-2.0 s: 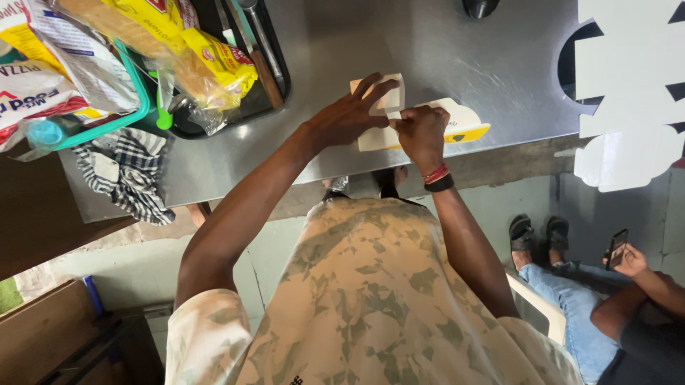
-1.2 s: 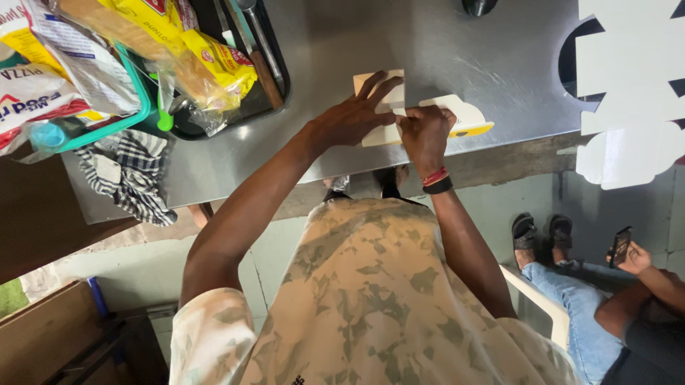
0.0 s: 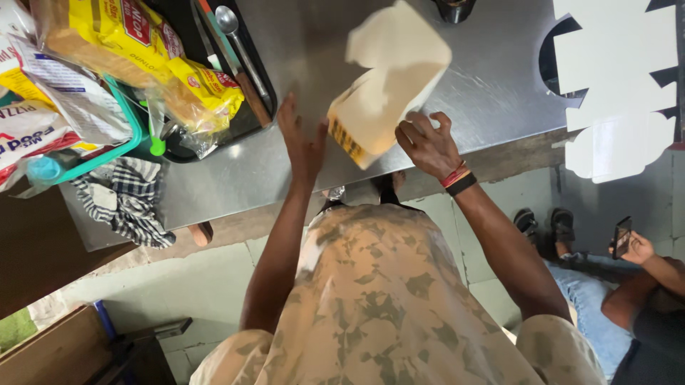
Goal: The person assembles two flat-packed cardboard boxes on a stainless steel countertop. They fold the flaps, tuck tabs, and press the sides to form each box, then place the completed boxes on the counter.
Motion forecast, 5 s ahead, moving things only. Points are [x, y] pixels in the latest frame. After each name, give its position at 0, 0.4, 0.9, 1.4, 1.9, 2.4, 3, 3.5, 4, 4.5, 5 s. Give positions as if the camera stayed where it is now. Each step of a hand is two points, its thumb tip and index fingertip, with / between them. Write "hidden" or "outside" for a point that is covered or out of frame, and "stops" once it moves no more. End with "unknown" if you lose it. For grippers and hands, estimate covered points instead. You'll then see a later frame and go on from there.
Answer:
yellow and white cardboard burger box: [385, 91] [366, 118] [369, 120] [370, 120] [365, 124] [365, 116] [355, 130] [356, 134] [360, 143] [358, 137] [359, 137]
left hand: [331, 121]/[297, 94] [323, 146]/[313, 113] [325, 95]/[333, 98] [341, 114]/[322, 100] [332, 118]/[324, 102] [350, 154]/[336, 117] [327, 95]/[329, 82] [333, 109]/[328, 97] [346, 136]/[342, 112] [323, 137]/[335, 119] [325, 140]/[341, 124]
right hand: [410, 139]/[401, 133] [437, 140]/[431, 124] [392, 93]/[395, 87] [398, 106]/[398, 95] [399, 147]/[391, 99] [397, 122]/[399, 86] [377, 79]/[372, 72] [385, 89]/[378, 87] [379, 118]/[381, 119] [371, 132]/[368, 98] [374, 137]/[366, 114]

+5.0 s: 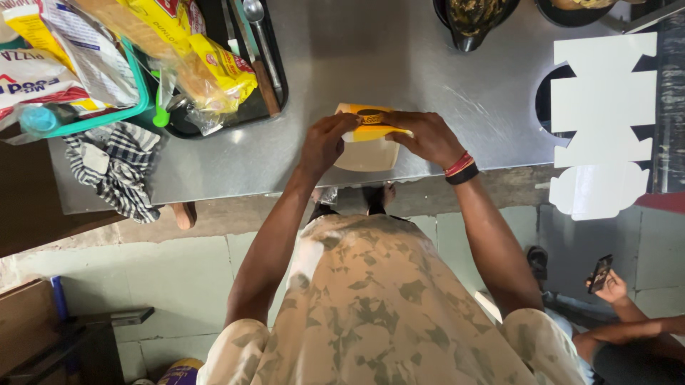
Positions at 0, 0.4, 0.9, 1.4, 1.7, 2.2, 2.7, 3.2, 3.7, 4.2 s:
left hand: [337, 135]/[356, 121] [369, 138]/[371, 119] [365, 135]/[371, 125] [352, 131]/[362, 123] [341, 135]/[333, 107] [346, 126]/[348, 115] [358, 140]/[352, 125] [357, 142]/[347, 123] [354, 168]/[351, 135] [355, 160]/[350, 136]
right hand: [386, 138]/[382, 115] [389, 136]/[385, 118] [379, 137]/[385, 133] [397, 133]/[401, 124] [433, 123]/[429, 109] [421, 113]/[407, 116] [397, 134]/[399, 117] [395, 139]/[402, 117] [403, 166]/[409, 129] [401, 164]/[405, 137]

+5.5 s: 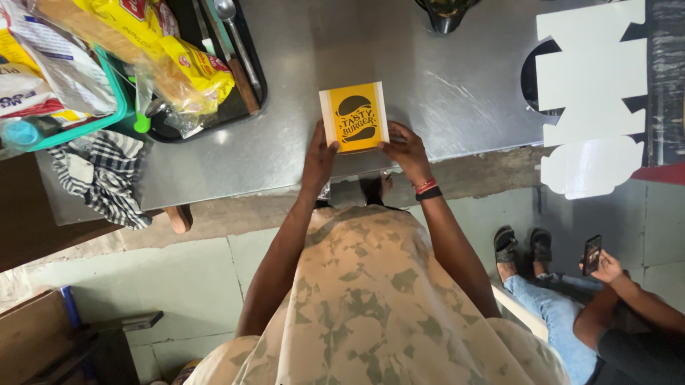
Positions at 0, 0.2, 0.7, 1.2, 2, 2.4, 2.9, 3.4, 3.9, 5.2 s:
yellow and white cardboard burger box: [354, 118] [350, 117] [350, 116] [348, 123] [345, 127] [356, 123] [364, 128] [359, 147] [359, 142] [407, 163]
left hand: [337, 143]/[325, 120] [337, 143]/[313, 117] [323, 132]/[311, 116] [332, 141]/[317, 116] [345, 146]/[318, 110] [321, 142]/[307, 118] [376, 185]/[351, 110] [353, 175]/[348, 126] [329, 125]/[336, 118] [394, 180]/[403, 132]
right hand: [380, 145]/[386, 123] [385, 156]/[391, 124] [370, 154]/[368, 136] [361, 159]/[365, 135] [362, 161]/[360, 141] [382, 132]/[380, 121] [405, 129]/[375, 131] [413, 130]/[374, 141] [383, 127]/[384, 107] [435, 148]/[432, 143]

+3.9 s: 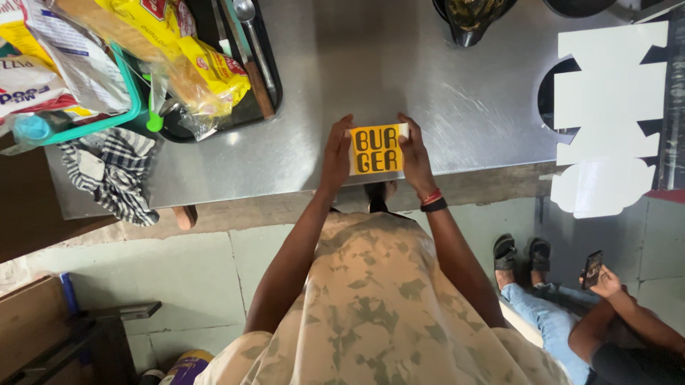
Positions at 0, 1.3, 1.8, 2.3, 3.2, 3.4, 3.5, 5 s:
yellow and white cardboard burger box: [377, 150] [423, 174] hidden hidden hidden hidden hidden hidden
yellow and white cardboard burger box: [609, 118] [609, 118] [609, 118] [609, 118] [465, 129] [478, 113] [447, 113] [407, 112]
left hand: [348, 131]/[355, 124] [409, 190]/[422, 143] unknown
right hand: [402, 137]/[404, 116] [452, 160]/[449, 154] [524, 253]/[518, 250] [574, 237]/[568, 236] [512, 173]/[511, 165] [503, 148]/[506, 134] [496, 136]/[499, 117] [453, 133]/[447, 116]

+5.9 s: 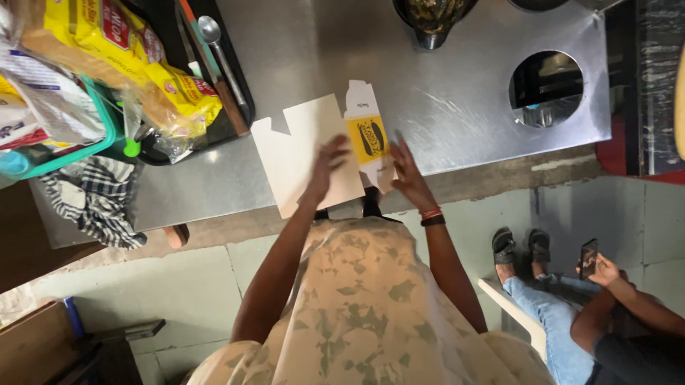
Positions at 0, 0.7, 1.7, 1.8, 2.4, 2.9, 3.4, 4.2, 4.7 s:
yellow and white cardboard burger box: [326, 148] [330, 152] [312, 160] [311, 162] [310, 158] [349, 144] [362, 150] [382, 149] [386, 150]
left hand: [324, 147]/[338, 137] [351, 169]/[348, 143] [342, 183]/[340, 158] [341, 182]/[340, 158] [342, 174]/[346, 151] [315, 169]/[288, 148] [297, 180]/[269, 178] [345, 206]/[313, 186] [370, 173]/[335, 165]
right hand: [392, 181]/[405, 140] [418, 131]/[394, 142] [330, 158]/[339, 128] [333, 157]/[341, 129] [364, 185]/[360, 170] [419, 178]/[427, 164] [327, 191]/[313, 166] [346, 204]/[325, 186] [371, 173]/[355, 158]

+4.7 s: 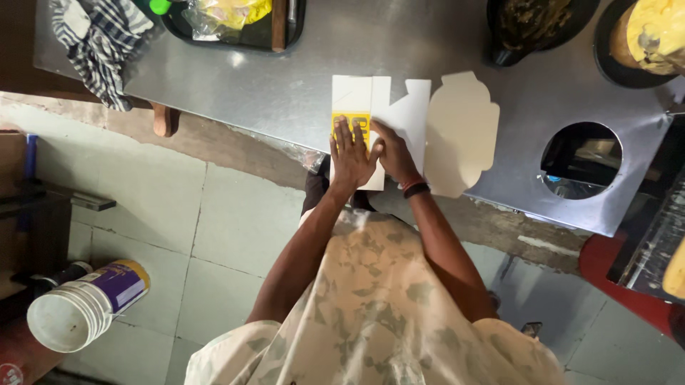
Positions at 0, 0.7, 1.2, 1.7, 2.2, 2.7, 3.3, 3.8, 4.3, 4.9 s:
yellow and white cardboard burger box: [407, 133] [388, 118] [381, 68] [383, 53] [381, 48] [387, 48] [380, 42] [375, 40] [372, 54] [370, 55]
left hand: [381, 145]/[353, 120] [310, 129]/[310, 118] [341, 153]/[352, 159] [374, 158]/[393, 114] [378, 153]/[393, 118] [364, 137]/[404, 108] [364, 135]/[398, 96] [323, 125]/[304, 100] [325, 130]/[311, 113] [329, 136]/[322, 121]
right hand: [382, 144]/[375, 122] [410, 157]/[408, 152] [370, 168]/[370, 165] [405, 136]/[411, 133] [384, 140]/[394, 114] [385, 140]/[390, 122] [375, 141]/[395, 125] [357, 137]/[370, 113] [341, 151]/[337, 122] [346, 163]/[334, 125]

